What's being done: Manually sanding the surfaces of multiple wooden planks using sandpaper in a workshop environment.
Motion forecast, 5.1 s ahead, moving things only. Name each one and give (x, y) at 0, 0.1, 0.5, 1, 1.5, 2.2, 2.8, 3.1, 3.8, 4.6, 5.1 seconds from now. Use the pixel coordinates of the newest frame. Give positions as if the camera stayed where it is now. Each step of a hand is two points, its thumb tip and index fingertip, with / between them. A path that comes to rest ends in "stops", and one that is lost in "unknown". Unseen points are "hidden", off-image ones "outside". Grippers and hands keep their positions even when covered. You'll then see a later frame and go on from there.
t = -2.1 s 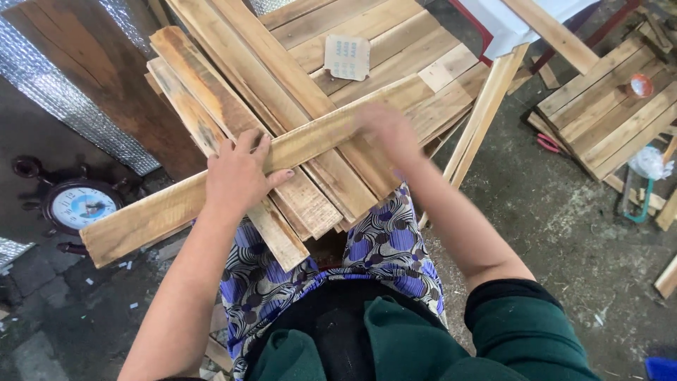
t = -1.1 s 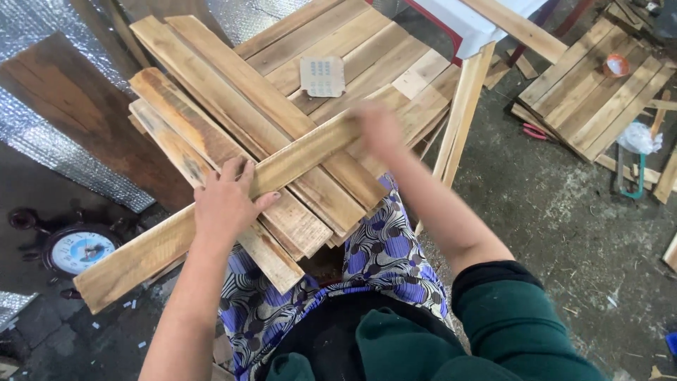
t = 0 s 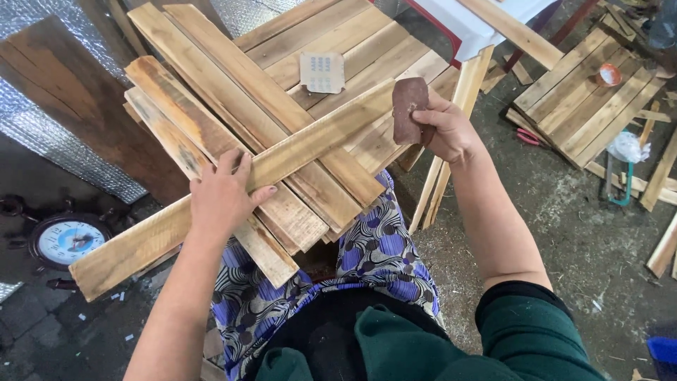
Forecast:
worn reddish-brown sandpaper piece: (409, 110) (408, 113) (394, 125) (375, 134) hidden hidden hidden hidden hidden hidden hidden
right hand: (414, 114)/(409, 93) (410, 117)/(407, 99) (395, 120)/(395, 109) (373, 126)/(377, 120) (327, 134)/(319, 133) (354, 124)/(352, 127) (386, 105)/(382, 105) (310, 146)/(312, 149) (314, 165)/(302, 160) (333, 156)/(318, 147) (320, 168)/(311, 157)

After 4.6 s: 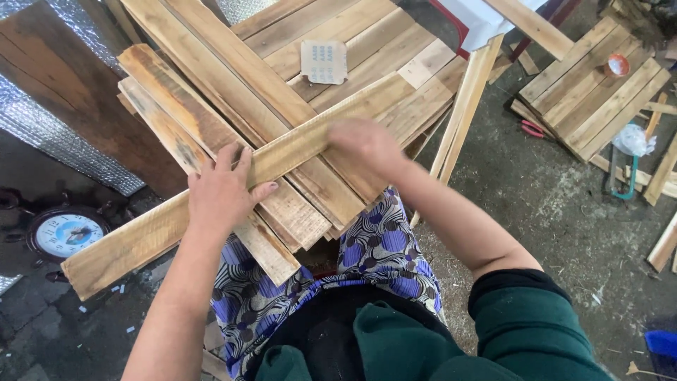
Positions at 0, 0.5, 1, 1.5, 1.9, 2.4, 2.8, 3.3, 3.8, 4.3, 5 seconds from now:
long pale wooden plank: (251, 168) (252, 168) (243, 178) (232, 161) (223, 160) (220, 160) (232, 155) (237, 164) stops
left hand: (276, 187)/(248, 152) (275, 188)/(248, 153) (264, 222)/(238, 161) (196, 190)/(205, 179) (175, 181)/(179, 188) (174, 179)/(187, 188) (191, 184)/(189, 188) (193, 190)/(199, 189) (195, 186)/(203, 188) (189, 186)/(201, 186) (186, 186)/(201, 183)
right hand: (336, 148)/(321, 138) (322, 160)/(313, 149) (407, 107)/(393, 101) (315, 150)/(304, 139) (311, 122)/(292, 114) (402, 83)/(393, 67) (309, 153)/(292, 130) (370, 115)/(357, 105) (420, 99)/(401, 90) (376, 116)/(362, 107) (362, 118)/(331, 118)

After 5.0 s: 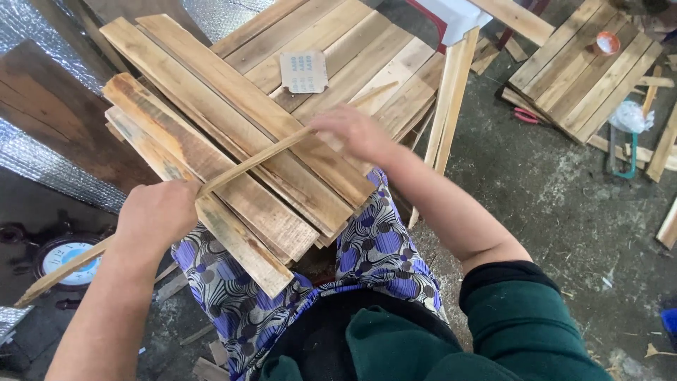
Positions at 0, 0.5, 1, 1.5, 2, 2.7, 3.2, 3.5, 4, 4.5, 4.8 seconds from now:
long pale wooden plank: (218, 181) (216, 183) (223, 179) (224, 178) (221, 181) (230, 174) (226, 184) (222, 188) (225, 189) (212, 175) (204, 175)
worn reddish-brown sandpaper piece: hidden (367, 58) (282, 83) stops
square sandpaper with pale printed back: (304, 72) (304, 72) (302, 68) (323, 58) (408, 77) (397, 84) (330, 133) (409, 96) (372, 107) (274, 117) (348, 68)
left hand: (172, 205)/(189, 200) (167, 210)/(189, 210) (186, 206)/(191, 206) (187, 201)/(194, 197) (186, 206)/(191, 209) (195, 199)/(194, 198) (195, 198)/(199, 175) (197, 206)/(202, 177) (201, 208)/(204, 179) (170, 199)/(176, 207) (172, 195)/(176, 206)
right hand: (342, 123)/(311, 126) (372, 57)/(363, 61) (303, 101)/(298, 69) (340, 64)/(338, 66) (395, 92)/(377, 81) (379, 104)/(363, 95) (322, 156)/(306, 147) (397, 115)/(381, 100) (357, 132)/(346, 118) (269, 153)/(244, 137) (347, 93)/(326, 84)

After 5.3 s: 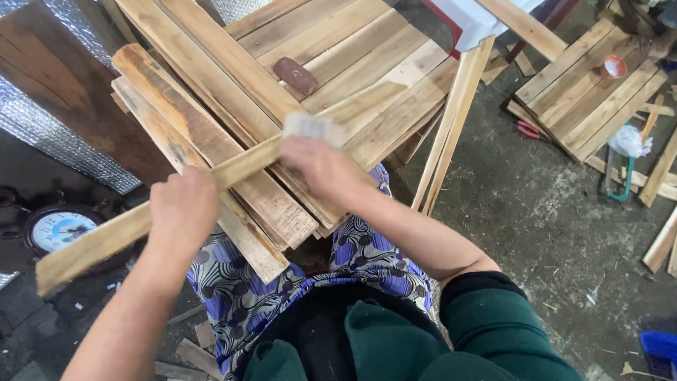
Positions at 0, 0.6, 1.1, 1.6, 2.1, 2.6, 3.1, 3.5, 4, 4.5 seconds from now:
long pale wooden plank: (228, 173) (229, 183) (232, 180) (240, 179) (238, 180) (240, 177) (234, 176) (238, 178) (238, 181) (253, 181)
square sandpaper with pale printed back: (311, 132) (336, 116) (390, 93) (341, 118) (290, 143) (294, 141) (368, 104) (298, 140) (319, 117) (360, 73)
left hand: (202, 187)/(197, 187) (224, 192)/(228, 158) (227, 185)/(236, 156) (226, 188)/(237, 158) (228, 184)/(235, 154) (224, 181)/(235, 151) (227, 179)/(237, 153) (232, 178)/(241, 151) (237, 177)/(241, 150) (233, 126)/(204, 87)
right hand: (291, 162)/(279, 153) (333, 140)/(320, 119) (367, 104)/(365, 102) (358, 170)/(326, 120) (276, 172)/(264, 156) (279, 171)/(264, 154) (347, 119)/(343, 104) (295, 160)/(279, 152) (307, 135)/(295, 126) (352, 91)/(357, 71)

